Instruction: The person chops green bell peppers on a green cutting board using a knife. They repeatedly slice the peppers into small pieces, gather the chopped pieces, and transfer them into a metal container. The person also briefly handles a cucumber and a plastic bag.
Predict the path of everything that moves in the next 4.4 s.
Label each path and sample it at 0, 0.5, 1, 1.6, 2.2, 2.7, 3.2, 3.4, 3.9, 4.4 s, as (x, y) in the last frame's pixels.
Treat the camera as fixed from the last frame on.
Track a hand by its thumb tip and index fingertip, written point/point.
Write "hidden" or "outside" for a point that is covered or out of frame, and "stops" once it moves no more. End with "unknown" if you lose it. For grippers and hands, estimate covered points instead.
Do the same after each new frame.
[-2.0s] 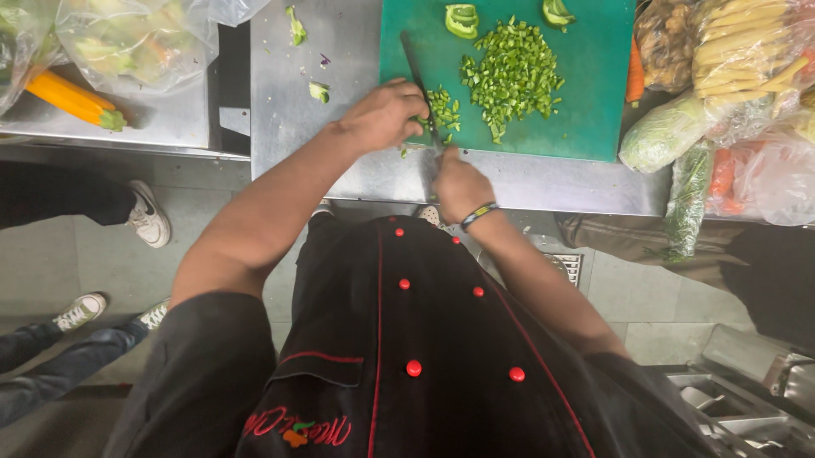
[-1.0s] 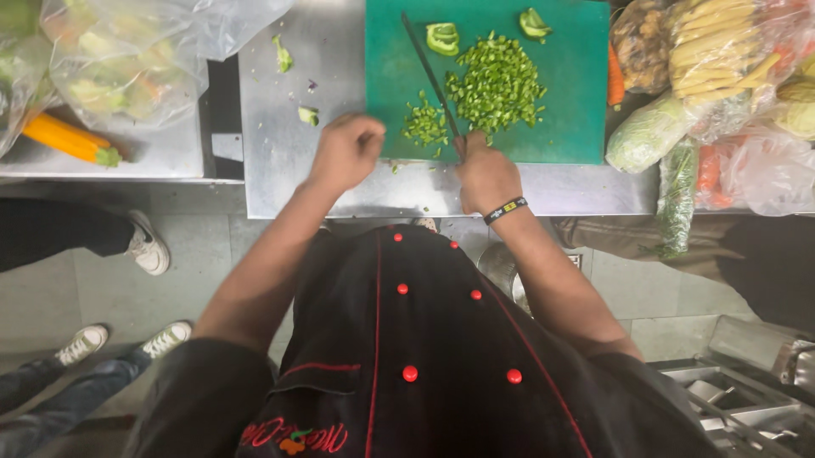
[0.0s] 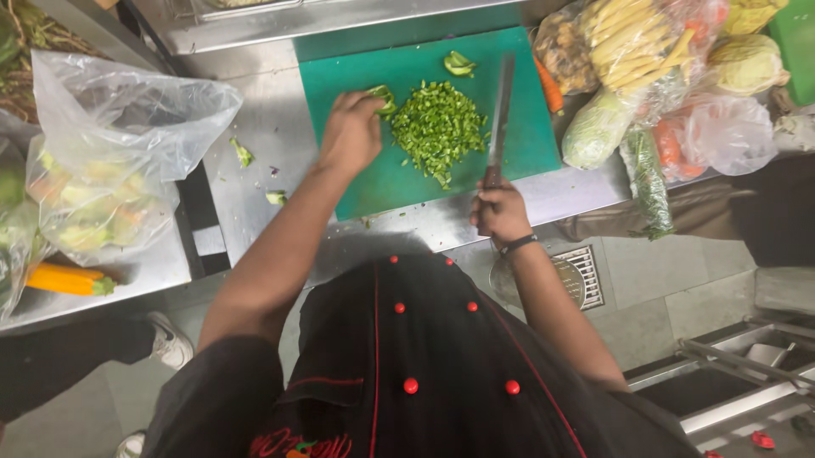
long kitchen knife with brown handle: (498, 140) (482, 147) (381, 167) (376, 182) (382, 187) (380, 182) (371, 174) (374, 181) (374, 170) (404, 161)
hollow green bell pepper piece: (379, 100) (368, 150) (368, 188) (372, 185) (372, 188) (370, 183) (372, 182) (372, 179) (366, 179) (384, 179)
left hand: (371, 117)/(379, 103) (365, 157)/(368, 145) (366, 201)/(372, 191) (366, 205)/(373, 193) (369, 211)/(371, 197) (370, 215)/(368, 198) (371, 207)/(365, 196) (371, 205)/(365, 193) (357, 202)/(358, 190) (378, 196)/(381, 180)
right hand: (479, 199)/(478, 184) (478, 224)/(467, 219) (429, 237)/(425, 230) (408, 221)/(410, 210) (436, 271)/(424, 220) (422, 253)/(415, 221) (416, 243)/(410, 210) (420, 253)/(413, 215) (416, 238)/(410, 233) (435, 243)/(430, 230)

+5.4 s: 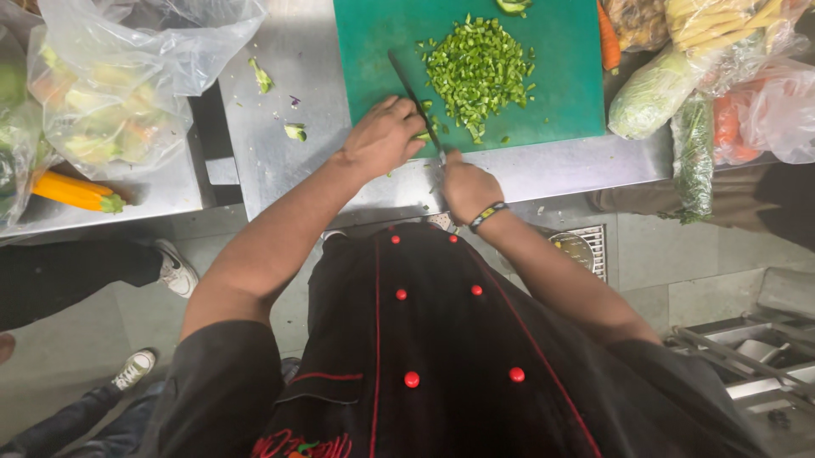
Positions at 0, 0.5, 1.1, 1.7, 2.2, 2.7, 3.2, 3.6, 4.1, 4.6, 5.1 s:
long kitchen knife with brown handle: (425, 120) (428, 106) (422, 125) (412, 128) (405, 126) (401, 122) (403, 123) (421, 96) (466, 72) (554, 121) (566, 109)
pile of diced green pepper: (479, 70) (479, 70) (479, 70) (479, 70) (479, 70) (479, 70) (479, 70) (479, 70) (479, 70) (498, 73) (497, 69)
left hand: (418, 148)/(421, 129) (414, 149)/(413, 127) (408, 145)/(412, 131) (399, 145)/(401, 137) (403, 146)/(400, 139) (390, 139)/(390, 137) (389, 136)/(391, 137) (389, 140)/(390, 136) (399, 147)/(391, 127) (509, 154)/(469, 68) (533, 53)/(515, 5)
right hand: (457, 180)/(460, 161) (450, 188)/(455, 154) (450, 209)/(450, 177) (449, 215)/(445, 175) (431, 182)/(435, 159) (432, 184)/(433, 161) (433, 211)/(435, 178) (447, 197)/(453, 151) (477, 177)/(472, 164) (508, 200)/(492, 188) (520, 201)/(516, 187)

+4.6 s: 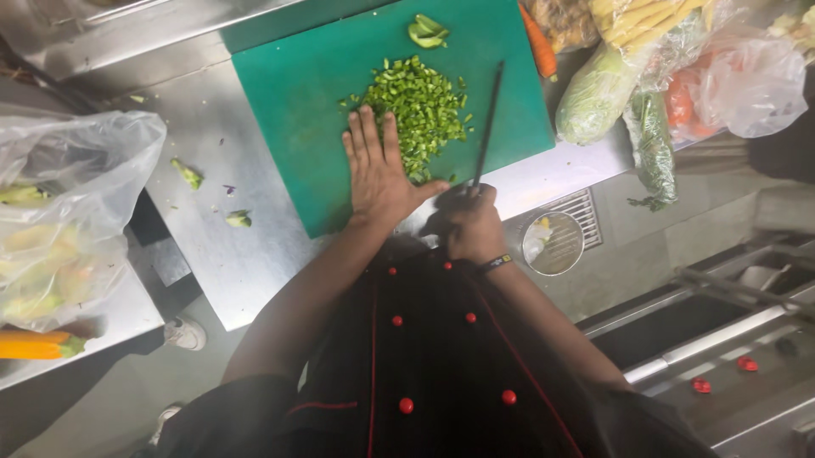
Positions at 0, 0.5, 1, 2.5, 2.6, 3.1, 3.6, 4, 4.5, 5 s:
long kitchen knife with brown handle: (485, 142) (493, 129) (488, 145) (350, 172) (359, 174) (354, 178) (344, 176) (347, 168) (388, 149) (392, 174)
curved green bell pepper piece: (428, 32) (428, 32) (396, 46) (355, 182) (356, 185) (358, 184) (357, 185) (358, 179) (357, 181) (371, 173)
left hand: (445, 188)/(382, 113) (445, 84)/(415, 39) (400, 71)/(393, 50) (350, 204)/(354, 199) (348, 206)/(351, 201) (351, 203)/(353, 199) (346, 210)/(347, 205) (341, 209)/(346, 205) (382, 205)/(353, 186) (369, 191)/(367, 178)
right hand: (456, 229)/(437, 220) (467, 229)/(461, 215) (473, 236)/(467, 223) (398, 230)/(396, 207) (415, 243)/(407, 218) (406, 251)/(395, 217) (410, 255)/(398, 216) (397, 248)/(387, 235) (423, 243)/(414, 233) (434, 265)/(429, 220)

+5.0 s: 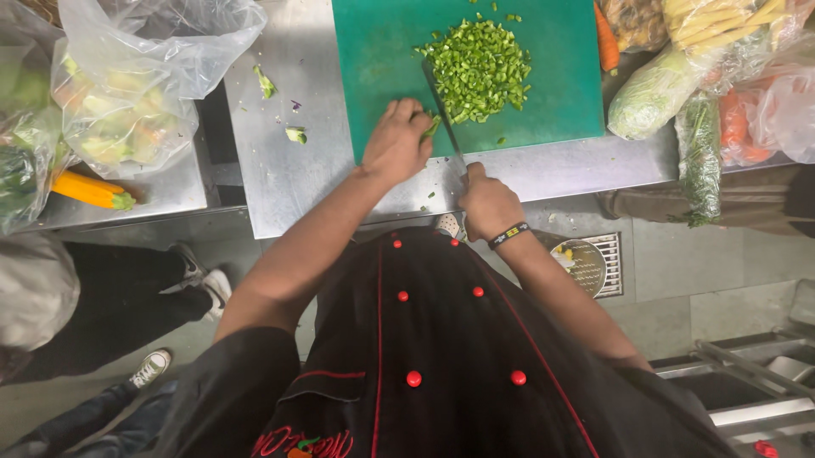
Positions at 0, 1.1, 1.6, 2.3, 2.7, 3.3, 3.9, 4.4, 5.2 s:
long kitchen knife with brown handle: (450, 130) (433, 135) (426, 124) (417, 118) (416, 130) (409, 115) (404, 125) (410, 106) (485, 80)
curved green bell pepper piece: (430, 125) (425, 131) (416, 132) (417, 124) (413, 121) (420, 117) (414, 122) (403, 130) hidden
left hand: (426, 140)/(427, 126) (417, 145)/(423, 139) (410, 144)/(407, 135) (409, 148)/(408, 138) (399, 141)/(396, 139) (405, 150)/(406, 142) (394, 143)/(396, 143) (378, 168)/(376, 168) (417, 206)/(404, 179)
right hand: (469, 227)/(474, 182) (458, 187)/(462, 176) (460, 209)/(460, 172) (436, 214)/(440, 173) (443, 218)/(445, 176) (432, 202)/(437, 166) (427, 197)/(436, 170) (445, 196)/(436, 179) (498, 184)/(490, 172)

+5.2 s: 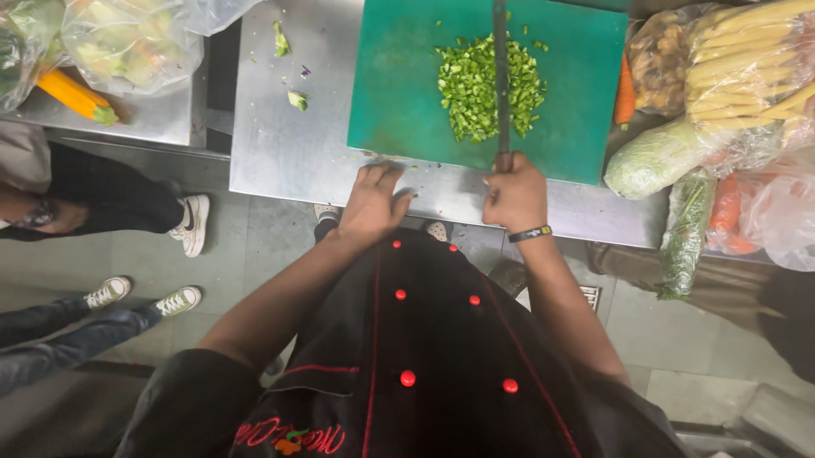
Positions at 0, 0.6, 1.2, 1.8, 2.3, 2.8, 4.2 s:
long kitchen knife with brown handle: (503, 92) (539, 132) (568, 124) (581, 106) (600, 71) stops
pile of diced green pepper: (488, 87) (481, 84) (483, 76) (498, 85) (516, 78) (518, 50) (514, 74)
left hand: (408, 196)/(402, 167) (399, 227)/(411, 202) (492, 137)/(495, 115) (495, 121)/(492, 70) (508, 123)/(498, 31) (543, 52)/(549, 6) outside
right hand: (491, 195)/(487, 181) (528, 221)/(523, 209) (536, 208)/(532, 196) (558, 196)/(562, 184) (522, 111)/(532, 98) (553, 51)/(547, 25) (535, 58)/(535, 36)

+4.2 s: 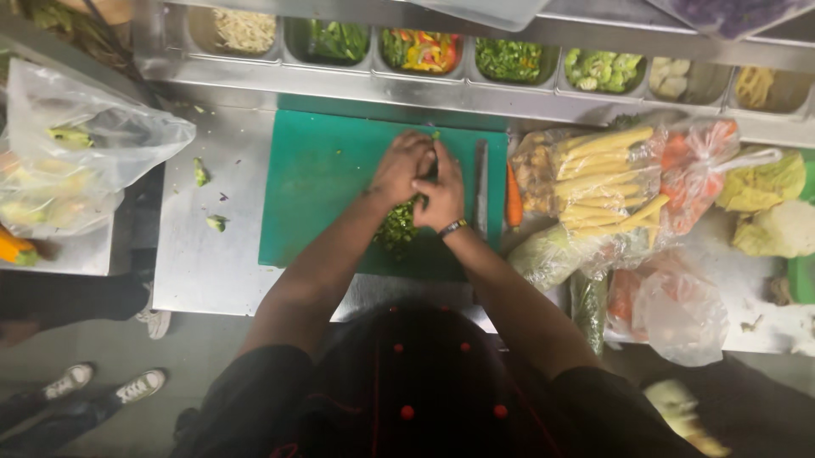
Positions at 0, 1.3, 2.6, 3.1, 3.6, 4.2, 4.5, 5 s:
pile of diced green pepper: (405, 216) (417, 208) (376, 228) (379, 226) (363, 287) (368, 258) (472, 70) hidden
left hand: (431, 157)/(432, 144) (396, 185)/(410, 179) (339, 235)/(316, 196) (360, 249)/(353, 223) (356, 276)/(370, 266) (358, 243)/(368, 246) (428, 40)/(434, 45) (337, 293)/(325, 291)
right hand: (423, 201)/(417, 186) (449, 204)/(435, 180) (401, 242)/(390, 219) (413, 200)/(405, 182) (368, 299)/(363, 295) (398, 316)/(400, 308) (501, 306)/(504, 294) (477, 302)/(472, 288)

